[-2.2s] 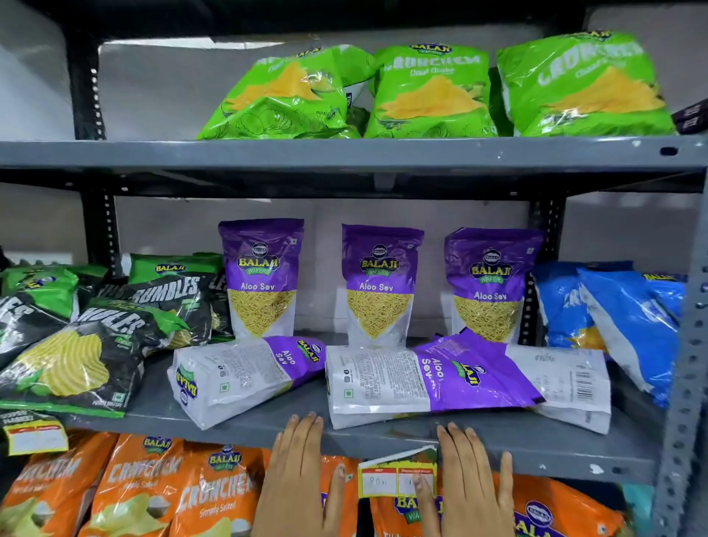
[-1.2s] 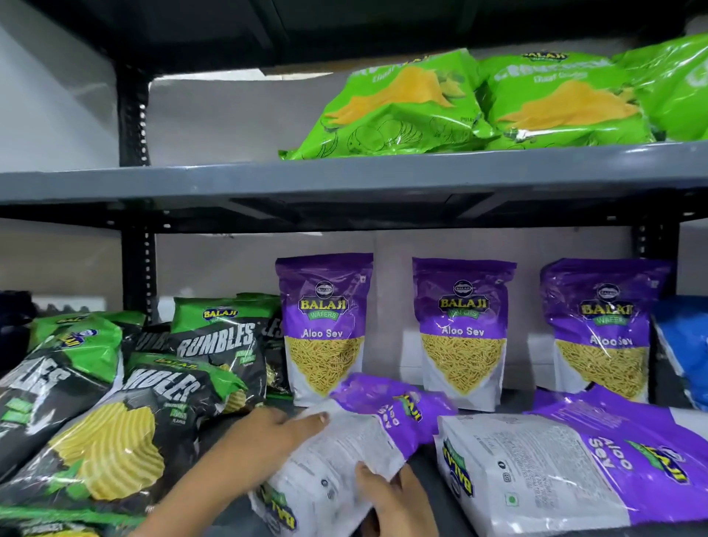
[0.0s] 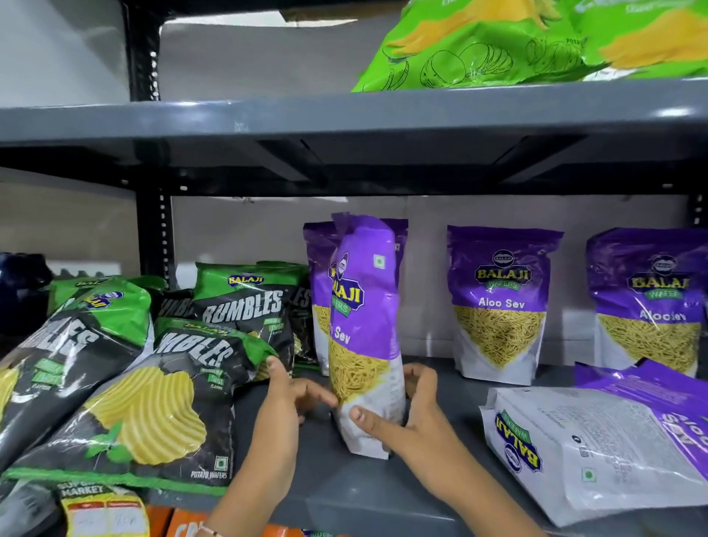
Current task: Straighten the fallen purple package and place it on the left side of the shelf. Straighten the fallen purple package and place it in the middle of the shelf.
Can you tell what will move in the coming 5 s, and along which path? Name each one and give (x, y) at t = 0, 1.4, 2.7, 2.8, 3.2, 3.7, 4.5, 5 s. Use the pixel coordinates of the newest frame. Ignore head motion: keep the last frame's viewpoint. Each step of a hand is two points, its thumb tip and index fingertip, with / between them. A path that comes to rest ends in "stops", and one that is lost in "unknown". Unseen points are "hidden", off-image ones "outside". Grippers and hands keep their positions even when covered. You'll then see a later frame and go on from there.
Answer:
purple Aloo Sev pouch: (365, 338) (488, 276) (349, 353) stops
purple Aloo Sev pouch: (631, 445) (631, 445) (556, 353) (557, 353) (561, 352) (545, 352) (564, 338) (597, 353)
left hand: (281, 358)/(339, 394) (491, 366)/(452, 328) (505, 335)/(517, 334) (503, 333)/(515, 328) (554, 412)/(541, 439) (606, 427)/(532, 402) (579, 414)/(536, 388) (619, 460)/(537, 408)
right hand: (354, 418)/(387, 378) (539, 385)/(552, 356) (638, 385)/(632, 383) (644, 385)/(634, 384) (660, 376)/(618, 381) (590, 425)/(596, 373) (612, 453)/(592, 385) (649, 491)/(634, 413)

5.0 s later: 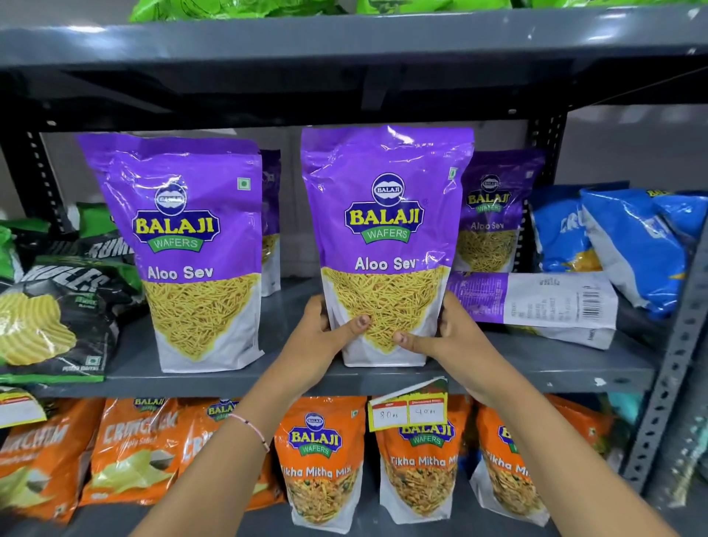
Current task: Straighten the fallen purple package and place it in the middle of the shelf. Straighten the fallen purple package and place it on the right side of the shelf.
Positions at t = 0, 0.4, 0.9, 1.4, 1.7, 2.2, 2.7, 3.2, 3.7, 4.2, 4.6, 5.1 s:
purple Aloo Sev pouch: (523, 302) (523, 302) (526, 294) (539, 247) (529, 242) (524, 244) (522, 247) (507, 244) (516, 242) (531, 251) (536, 253) (529, 252)
left hand: (369, 320)/(346, 297) (376, 329)/(345, 297) (541, 314)/(531, 308) (522, 298)/(506, 274) (509, 310)/(508, 295) (551, 302)/(500, 275) (502, 276)/(500, 279) (473, 295)/(465, 275) (489, 277)/(477, 275) (487, 286)/(481, 285) (491, 292)/(485, 289) (487, 292)/(475, 285)
right hand: (394, 339)/(409, 293) (480, 233)/(481, 221) (546, 231)/(549, 270) (579, 259)/(559, 273) (570, 267)/(556, 273) (580, 262)/(539, 269) (603, 263)/(546, 276) (593, 260)/(549, 264) (567, 263)/(546, 267) (574, 292)/(571, 294) (586, 300)/(579, 297) (573, 303)/(574, 296)

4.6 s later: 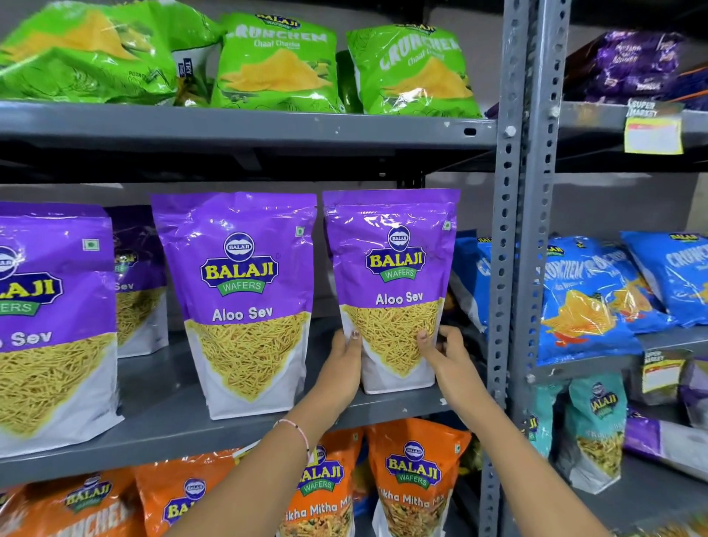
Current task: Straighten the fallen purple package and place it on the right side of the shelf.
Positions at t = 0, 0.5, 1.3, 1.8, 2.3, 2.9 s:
purple Aloo Sev pouch: (46, 329) (46, 329) (46, 329) (46, 329) (42, 328) (74, 323)
purple Aloo Sev pouch: (242, 306) (242, 306) (246, 305) (253, 303) (259, 305) (259, 305)
left hand: (353, 331)/(355, 328) (349, 331)/(346, 325) (243, 383)/(187, 336) (238, 382)/(206, 342) (40, 398)/outside (79, 394)/(10, 345)
right hand: (420, 332)/(423, 329) (413, 335)/(420, 328) (241, 394)/(289, 327) (242, 392)/(293, 319) (39, 417)/(108, 333) (77, 401)/(134, 333)

